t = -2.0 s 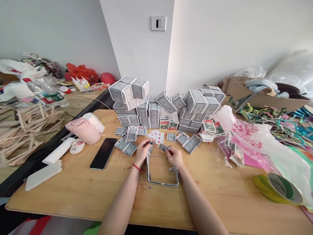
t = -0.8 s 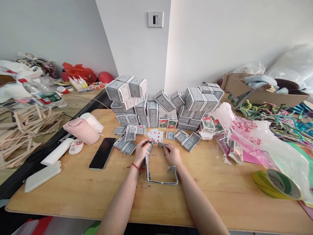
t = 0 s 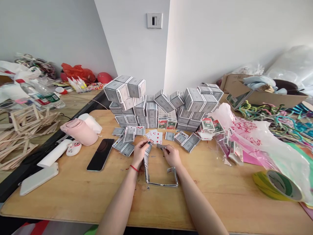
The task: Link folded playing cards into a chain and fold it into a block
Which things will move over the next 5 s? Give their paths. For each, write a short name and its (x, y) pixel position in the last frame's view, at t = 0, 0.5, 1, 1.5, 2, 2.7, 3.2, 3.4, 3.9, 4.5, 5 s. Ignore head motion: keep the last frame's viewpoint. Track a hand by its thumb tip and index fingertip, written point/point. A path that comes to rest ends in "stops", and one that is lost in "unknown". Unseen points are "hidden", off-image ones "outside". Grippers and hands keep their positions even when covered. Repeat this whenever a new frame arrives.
chain of folded playing cards: (157, 184) (158, 185) (160, 184) (160, 184) (157, 185) (156, 185) (158, 189) (155, 188) (155, 192) stops
folded gray playing card: (169, 136) (169, 136) (169, 136) (169, 136) (169, 136) (169, 136) (169, 136) (169, 136) (169, 136) (167, 138) (166, 142)
right hand: (164, 149)/(162, 151) (163, 150)/(160, 148) (164, 150)/(162, 148) (165, 150)/(163, 149) (164, 150)/(161, 148) (162, 149)/(159, 147) (162, 148)/(159, 146) (162, 148)/(159, 146) (168, 145)/(162, 144) (167, 141)/(167, 131) (164, 147)/(167, 136)

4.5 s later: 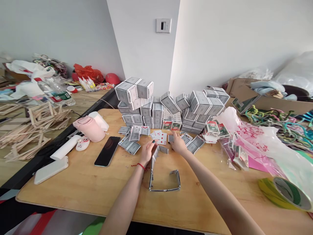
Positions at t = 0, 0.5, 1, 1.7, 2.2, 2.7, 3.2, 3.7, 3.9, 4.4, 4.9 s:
chain of folded playing cards: (159, 190) (159, 190) (159, 190) (159, 190) (159, 190) (166, 174) (167, 177) (165, 177) (160, 174) stops
folded gray playing card: (171, 138) (171, 142) (170, 140) (169, 139) (166, 140) (163, 142) (163, 144) (161, 144) (164, 147) stops
left hand: (154, 142)/(158, 141) (156, 143)/(160, 141) (166, 142)/(166, 144) (167, 140)/(169, 137) (164, 140)/(164, 140) (160, 143)/(161, 142) (160, 146)/(161, 143) (160, 146)/(158, 143) (162, 149)/(160, 147) stops
right hand: (172, 142)/(172, 132) (169, 147)/(172, 136) (170, 147)/(172, 135) (171, 146)/(176, 131) (176, 175)/(174, 160) (172, 143)/(169, 141) (173, 152)/(170, 142) (174, 150)/(171, 143) (174, 146)/(173, 144) (178, 146)/(176, 144) (175, 147)/(173, 145)

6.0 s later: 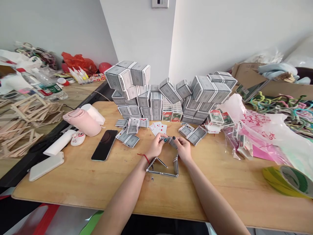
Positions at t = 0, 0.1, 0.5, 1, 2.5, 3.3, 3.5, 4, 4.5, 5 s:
chain of folded playing cards: (163, 174) (164, 173) (162, 178) (159, 170) (167, 180) (167, 182) (167, 182) (158, 178) (156, 179) (155, 179)
folded gray playing card: (166, 139) (166, 139) (166, 140) (173, 139) hidden hidden hidden hidden hidden hidden
red-suit playing card: hidden hidden hidden (162, 129) (162, 129) (168, 130) (172, 131) (170, 137) stops
left hand: (166, 140)/(167, 138) (166, 141)/(167, 139) (166, 145)/(168, 135) (150, 143)/(159, 137) (160, 143)/(160, 142) (160, 145)/(163, 137) (153, 149)/(161, 138) (153, 140)/(158, 135) stops
right hand: (174, 138)/(172, 141) (174, 138)/(173, 141) (171, 145)/(167, 136) (180, 139)/(177, 134) (165, 134)/(166, 127) (169, 132)/(172, 126) (173, 133)/(176, 132) (173, 139)/(173, 137) (173, 137)/(173, 137) (173, 140)/(172, 141)

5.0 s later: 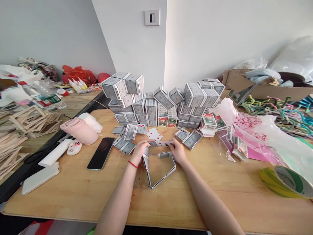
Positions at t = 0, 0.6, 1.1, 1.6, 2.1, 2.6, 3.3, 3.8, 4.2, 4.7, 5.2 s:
chain of folded playing cards: (152, 186) (152, 187) (150, 189) (148, 189) (149, 190) (151, 191) (150, 188) (146, 189) (146, 190) stops
red-suit playing card: (164, 143) (163, 145) (161, 145) (162, 146) (159, 145) (159, 145) (156, 140) (159, 141) (160, 142) (158, 143) (159, 145)
left hand: (149, 145)/(155, 142) (150, 146)/(156, 142) (150, 146)/(156, 143) (150, 146)/(157, 144) (150, 146)/(157, 144) (150, 146)/(156, 144) (152, 143)/(155, 139) (157, 144)/(157, 141) stops
right hand: (170, 145)/(168, 146) (169, 146)/(167, 148) (166, 147)/(165, 149) (167, 147)/(167, 149) (164, 146)/(163, 147) (161, 147)/(161, 147) (164, 146)/(164, 136) (161, 146)/(164, 134) (160, 146)/(163, 133) (163, 144)/(159, 140) (164, 145)/(161, 147)

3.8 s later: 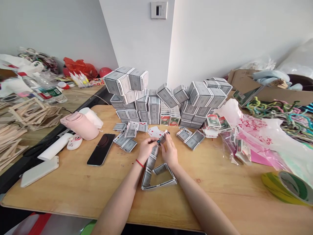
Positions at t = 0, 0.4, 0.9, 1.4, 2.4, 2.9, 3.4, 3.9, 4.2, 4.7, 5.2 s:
chain of folded playing cards: (146, 187) (146, 189) (148, 188) (146, 190) (149, 188) (161, 176) (172, 180) (172, 179) (172, 181) (173, 182) (171, 184)
red-suit playing card: (161, 140) (162, 141) (160, 142) (161, 144) (154, 139) hidden hidden hidden hidden hidden hidden
left hand: (158, 142)/(158, 140) (159, 144)/(159, 142) (156, 144)/(156, 143) (157, 144)/(157, 144) (151, 144)/(154, 136) (148, 141)/(151, 140) (157, 152)/(161, 148) (160, 148)/(161, 148) (160, 149)/(161, 150) (161, 149)/(162, 151) (161, 147)/(162, 149)
right hand: (163, 145)/(166, 133) (162, 145)/(165, 132) (165, 143)/(161, 138) (165, 145)/(162, 146) (164, 165)/(161, 166) (173, 145)/(169, 145) (177, 142)/(177, 141) (176, 142)/(174, 138) (175, 143)/(172, 139) (174, 144)/(171, 140) (172, 144)/(169, 141)

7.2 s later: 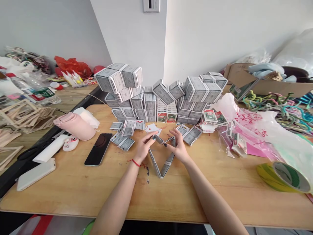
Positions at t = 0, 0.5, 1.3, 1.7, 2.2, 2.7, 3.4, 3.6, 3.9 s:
chain of folded playing cards: (161, 176) (161, 170) (161, 166) (162, 164) (163, 165) (164, 167) (163, 166) (165, 161) (170, 155)
panel of interlocked playing cards: (189, 134) (189, 134) (189, 134) (189, 134) (189, 134) (188, 131) (189, 130) (182, 131) (175, 133)
left hand: (154, 140)/(158, 133) (151, 144)/(155, 133) (151, 138)/(156, 137) (148, 135)/(156, 138) (146, 135)/(156, 137) (148, 136)/(157, 139) (141, 134)/(153, 136) (140, 136)/(150, 135) (148, 139)/(155, 136)
right hand: (167, 145)/(173, 130) (171, 147)/(169, 132) (173, 137)/(168, 135) (176, 135)/(168, 136) (178, 135)/(173, 135) (184, 139)/(181, 140) (198, 133)/(200, 134) (193, 134)/(194, 135) (187, 133)/(189, 130)

